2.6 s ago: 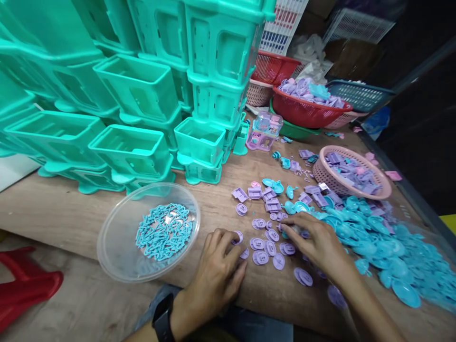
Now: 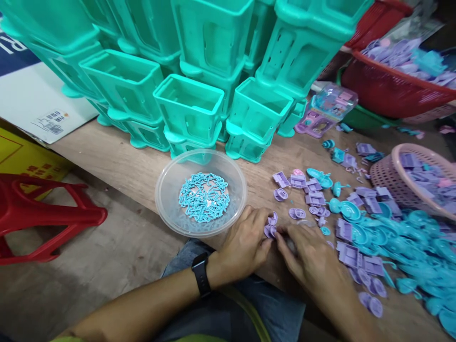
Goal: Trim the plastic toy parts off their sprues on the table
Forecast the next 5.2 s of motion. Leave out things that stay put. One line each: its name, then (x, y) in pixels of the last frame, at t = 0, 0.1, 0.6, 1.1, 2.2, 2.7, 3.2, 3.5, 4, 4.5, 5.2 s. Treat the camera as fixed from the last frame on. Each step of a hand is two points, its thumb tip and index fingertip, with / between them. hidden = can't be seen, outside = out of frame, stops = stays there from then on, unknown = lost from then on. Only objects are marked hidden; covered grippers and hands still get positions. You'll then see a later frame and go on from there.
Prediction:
small white trimming tool: hidden hidden (361, 256) (344, 234) (295, 231) (297, 230) (299, 230) (300, 229) hidden hidden hidden
purple oval toy part: (272, 219) (272, 219) (272, 219) (273, 217) (274, 219) (274, 216) (272, 217) (274, 220) (274, 219) (290, 232) hidden
left hand: (267, 238)/(275, 224) (264, 238)/(275, 222) (276, 247)/(288, 236) (271, 227)/(279, 214) (270, 225)/(275, 220) (266, 226)/(276, 222) (268, 225)/(277, 220) (273, 226)/(277, 220) (275, 224)/(280, 217) (291, 243)/(301, 221) (311, 218)/(323, 198)
right hand: (280, 234)/(277, 239) (277, 233)/(273, 238) (327, 232)/(316, 230) (326, 223)/(323, 224) (278, 218)/(276, 219) (275, 217)/(273, 225) (279, 218)/(272, 222) (283, 218)/(275, 219) (279, 220)/(271, 221) (369, 300)/(359, 278) (430, 265)/(413, 244)

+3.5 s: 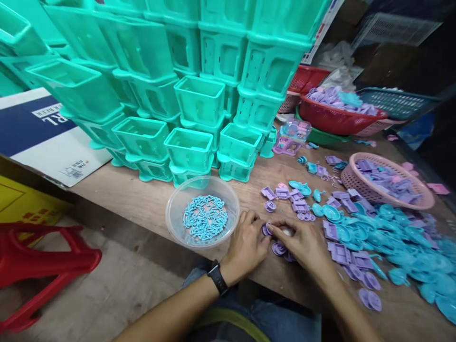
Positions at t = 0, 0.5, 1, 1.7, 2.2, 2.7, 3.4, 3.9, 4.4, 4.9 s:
small white trimming tool: (286, 232) hidden hidden hidden hidden hidden hidden (376, 219) (382, 213) hidden
purple oval toy part: (266, 229) (266, 228) (279, 236) hidden hidden hidden hidden hidden hidden hidden
left hand: (266, 235)/(268, 228) (267, 232)/(270, 225) (283, 246)/(286, 225) (297, 223)/(302, 204) (349, 226)/(359, 215) (357, 205)/(350, 206) (344, 203)/(346, 204) (346, 202)/(341, 205) (350, 205)/(346, 207) (333, 197)/(332, 202)
right hand: (271, 225)/(266, 227) (270, 228)/(264, 231) (352, 285)/(342, 267) (394, 247)/(380, 232) (394, 222)/(388, 224) (413, 222)/(398, 219) (385, 223)/(375, 219) (363, 215)/(356, 211) (369, 206)/(362, 205) (361, 210)/(353, 210)

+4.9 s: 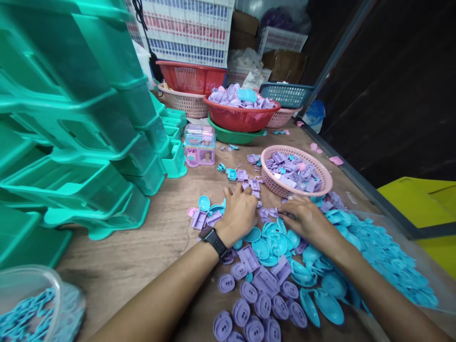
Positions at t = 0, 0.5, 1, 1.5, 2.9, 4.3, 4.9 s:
small white trimming tool: hidden hidden hidden hidden hidden (286, 225) (313, 235)
left hand: (250, 209)/(252, 213) (256, 206)/(259, 209) (257, 206)/(259, 207) (255, 203)/(256, 205) (253, 213)/(257, 214) (266, 206)/(271, 210) (267, 215)/(268, 222)
right hand: (280, 213)/(275, 215) (278, 211)/(272, 214) (276, 213)/(272, 218) (276, 208)/(268, 204) (268, 214)/(260, 215) (278, 224)/(276, 223) (311, 221)/(302, 214)

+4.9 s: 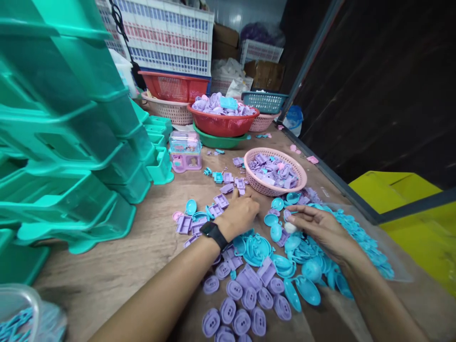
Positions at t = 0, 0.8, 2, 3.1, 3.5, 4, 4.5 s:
small white trimming tool: (290, 227) (267, 209) (267, 210) hidden hidden hidden hidden
left hand: (251, 213)/(252, 219) (248, 211)/(247, 213) (256, 206)/(260, 202) (248, 215)/(256, 218) (260, 212)/(264, 213) (258, 210)/(261, 216) (269, 206)/(274, 209)
right hand: (286, 214)/(282, 209) (252, 206)/(254, 207) (256, 198)/(259, 204) (264, 210)/(257, 211) (317, 213)/(310, 211) (307, 206)/(300, 204) (277, 213)/(269, 211)

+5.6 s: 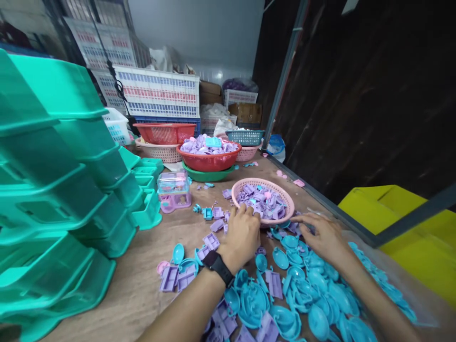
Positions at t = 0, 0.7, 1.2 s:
left hand: (256, 225)/(258, 221) (263, 240)/(266, 232) (259, 246)/(265, 236)
right hand: (300, 225)/(287, 223) (270, 201)/(267, 202) (281, 190)/(272, 190)

